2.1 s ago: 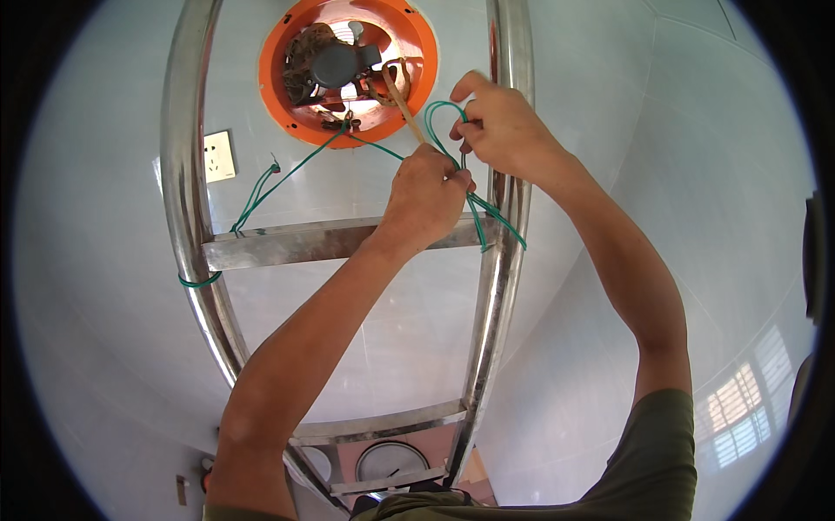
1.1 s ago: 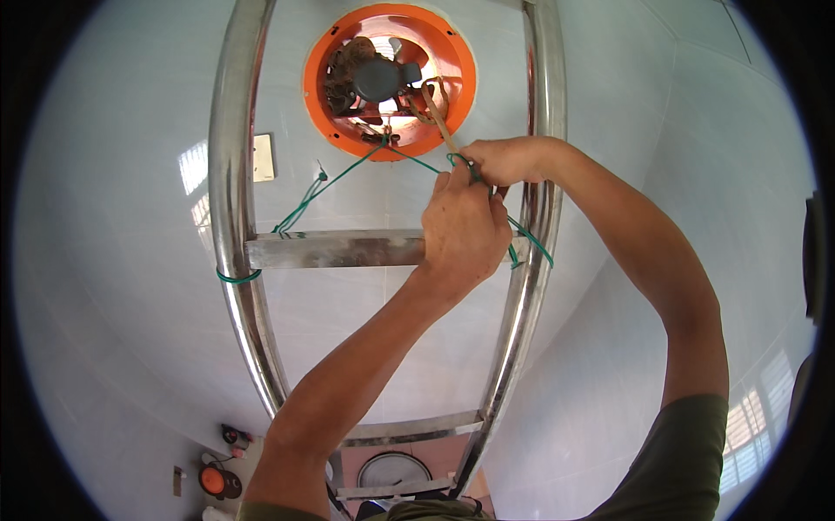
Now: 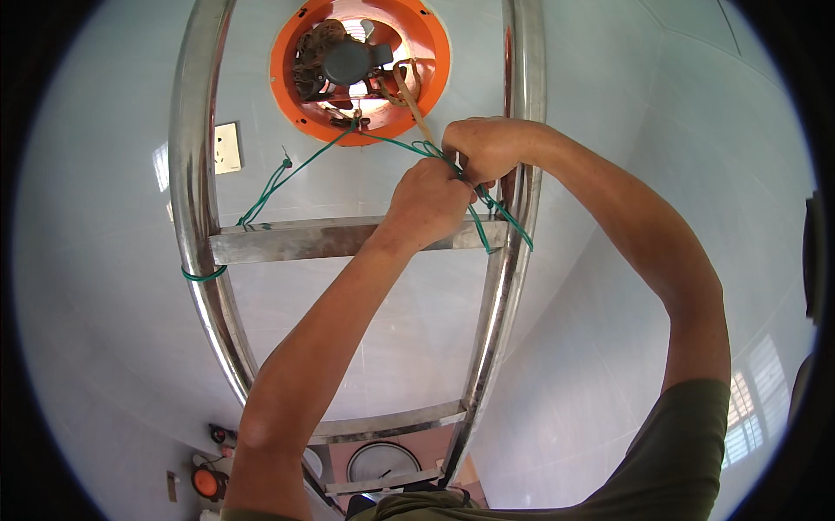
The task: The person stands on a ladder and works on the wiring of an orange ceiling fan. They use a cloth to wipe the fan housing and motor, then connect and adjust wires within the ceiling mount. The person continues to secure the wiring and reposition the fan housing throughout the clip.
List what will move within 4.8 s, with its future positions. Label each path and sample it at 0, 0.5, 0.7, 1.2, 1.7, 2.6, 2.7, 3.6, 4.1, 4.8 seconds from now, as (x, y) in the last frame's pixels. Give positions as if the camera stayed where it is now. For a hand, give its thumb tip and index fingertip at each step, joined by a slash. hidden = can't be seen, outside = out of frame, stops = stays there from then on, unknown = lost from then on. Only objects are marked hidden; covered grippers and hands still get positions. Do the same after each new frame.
green cord: (438, 155) (434, 155) (428, 156) (434, 163) (440, 164) (481, 187) (504, 203) (482, 232) (486, 219) (441, 220)
left hand: (464, 188)/(461, 200) (462, 191)/(461, 202) (462, 191)/(459, 200) (459, 193)/(454, 206) (470, 193)/(457, 206) (462, 184)/(454, 202) (477, 186)/(464, 201) (489, 243)/(482, 213) (474, 300)/(504, 298) (434, 204)/(430, 184)
right hand: (474, 189)/(469, 178) (476, 196)/(466, 180) (477, 203)/(463, 181) (487, 203)/(481, 195) (496, 212)/(500, 204) (592, 241)/(574, 266) (608, 308)/(598, 334) (529, 432)/(531, 449) (445, 469)/(453, 458) (449, 172)/(453, 169)

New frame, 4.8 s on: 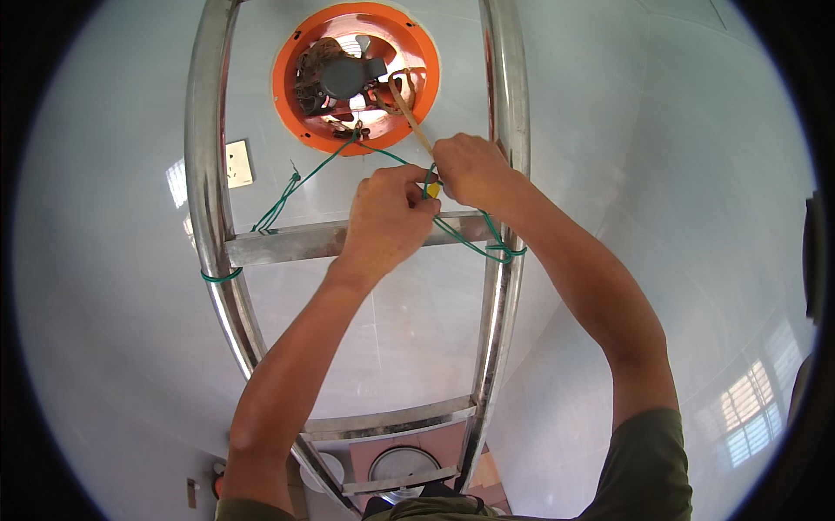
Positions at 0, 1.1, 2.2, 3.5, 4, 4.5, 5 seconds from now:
green cord: (441, 219) (429, 175) (476, 218) (399, 86) stops
left hand: (431, 204)/(427, 186) (430, 201)/(415, 162) (457, 223)/(441, 193) (236, 199)/(216, 212) (230, 183)/(223, 191) (229, 204)/(228, 215) (240, 215)/(232, 230)
right hand: (447, 174)/(450, 171) (478, 200)/(480, 199) (556, 349)/(563, 357) (364, 235)/(410, 231) (359, 215)/(395, 198) (395, 213)/(420, 194) (377, 251)/(418, 237)

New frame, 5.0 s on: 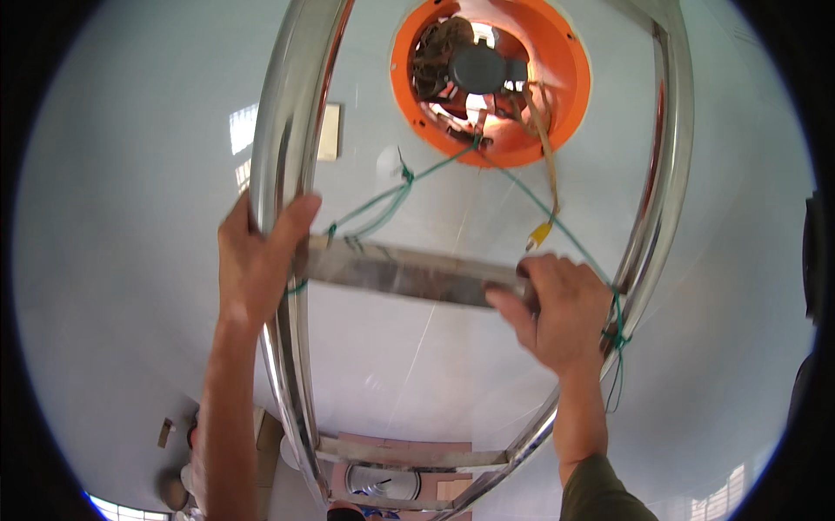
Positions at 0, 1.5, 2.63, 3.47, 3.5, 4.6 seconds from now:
beige power cable with yellow plug: (547, 154) (512, 192) (597, 214) (552, 209) (550, 214) (524, 176)
left hand: (318, 198)/(298, 210) (306, 248)/(285, 243) (394, 237)/(389, 210) (530, 194)/(524, 193) (519, 184)/(513, 184) (509, 113)/(506, 123)
right hand: (484, 291)/(535, 288) (533, 171)/(550, 158) (589, 281)/(583, 248) (566, 154)/(552, 152) (567, 155)/(554, 152) (531, 207)/(531, 182)

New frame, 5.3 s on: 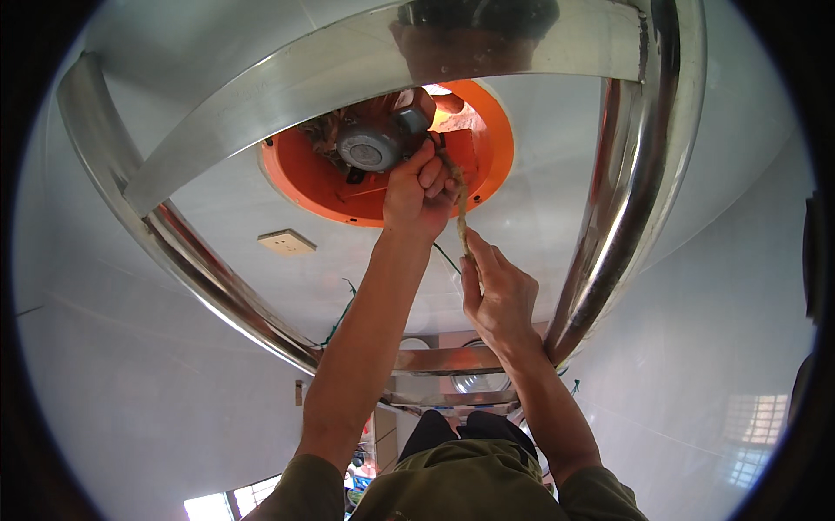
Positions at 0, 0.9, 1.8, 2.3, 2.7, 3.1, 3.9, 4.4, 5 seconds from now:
beige power cable with yellow plug: (462, 221) (493, 218) (486, 210) (444, 250) stops
beige cloth: (324, 133) (324, 133) (324, 133) (324, 133) (324, 133) (337, 131) (380, 356) (331, 458) (321, 338)
left hand: (425, 143)/(430, 141) (463, 175)/(466, 160) (452, 218)/(447, 182) (372, 216)/(364, 190) (355, 188)/(329, 151) (371, 229)/(356, 202) (313, 347)/(307, 320) (255, 428)/(266, 414) (315, 394)/(298, 364)
right hand: (468, 261)/(469, 229) (489, 243)/(496, 226) (482, 222)/(488, 214) (481, 226)/(485, 199) (402, 127)/(406, 82) (344, 83)/(332, 53) (459, 347)/(468, 336) (388, 474)/(351, 436) (347, 320)/(340, 300)

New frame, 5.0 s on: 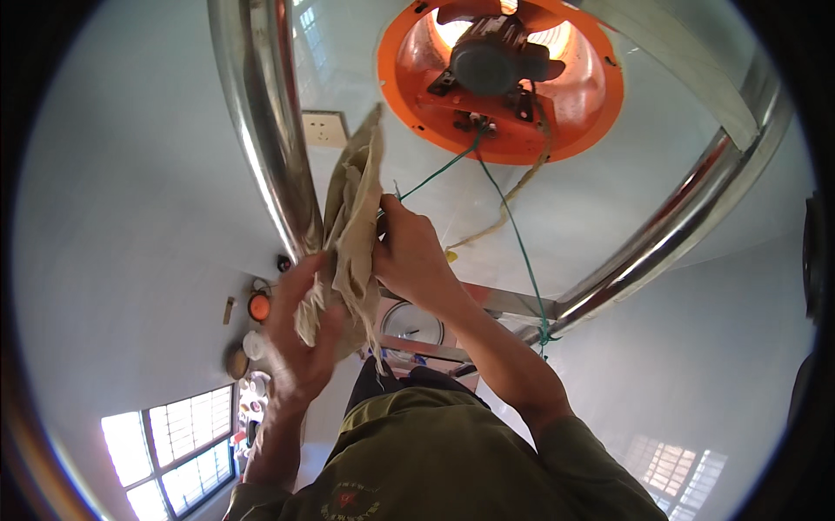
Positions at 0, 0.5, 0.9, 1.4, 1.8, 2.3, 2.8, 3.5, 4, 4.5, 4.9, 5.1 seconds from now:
dark grey fan motor: (487, 60) (487, 60) (487, 60) (487, 63) (496, 67) (516, 73) (495, 75) (501, 89) (504, 86) (500, 66) (508, 63) (509, 62)
left hand: (334, 306)/(317, 265) (385, 278)/(371, 253) (440, 152)/(422, 117) (471, 17)/(473, 45) (498, 23)/(480, 32) (517, 33)/(495, 36) (500, 32)/(475, 40) (498, 23)/(483, 36) (508, 31)/(504, 44) (455, 55)/(449, 41) (455, 106)/(432, 101) (464, 107)/(450, 105)
right hand: (376, 230)/(372, 207) (503, 113)/(512, 85) (517, 25)/(546, 32) (515, 31)/(525, 65) (531, 32)/(531, 54) (541, 39)/(559, 51) (535, 34)/(537, 52) (496, 11)/(523, 5) (462, 84)/(506, 41) (465, 71)/(505, 39) (482, 69)/(522, 41) (481, 67)/(513, 42)

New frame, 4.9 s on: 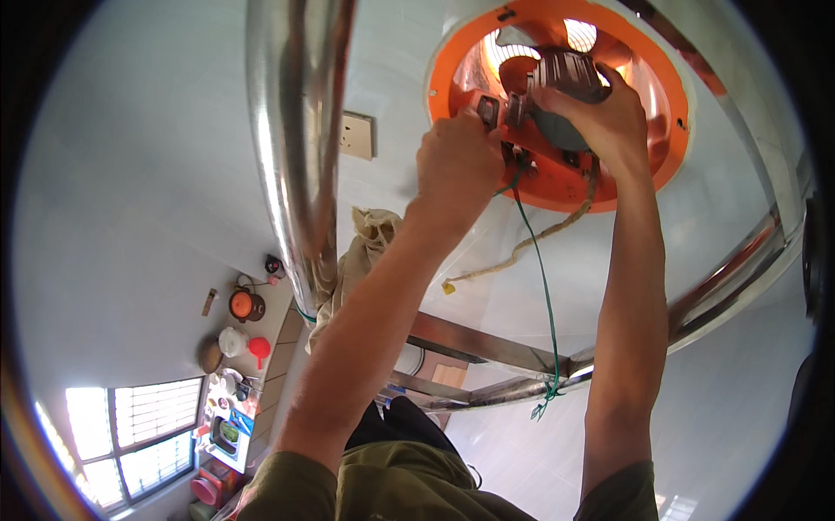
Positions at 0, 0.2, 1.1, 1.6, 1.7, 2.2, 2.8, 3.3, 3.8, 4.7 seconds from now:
dark grey fan motor: (565, 96) (566, 94) (551, 90) (548, 91) (549, 91) (545, 89) (551, 93) stops
left hand: (499, 133)/(473, 121) (508, 135)/(491, 130) (506, 143)/(498, 124) (512, 140)/(499, 126) (513, 141)/(500, 127) (510, 141)/(498, 126) (511, 142)/(498, 132) (509, 144)/(503, 136) (503, 145)/(504, 135) (495, 142)/(497, 131)
right hand: (540, 97)/(579, 76) (540, 96)/(571, 74) (535, 102)/(572, 74) (536, 102)/(569, 77) (537, 104)/(570, 79) (534, 104)/(567, 78) (534, 104)/(570, 80) (533, 107)/(568, 81) (533, 110)/(565, 77) (530, 113)/(576, 75)

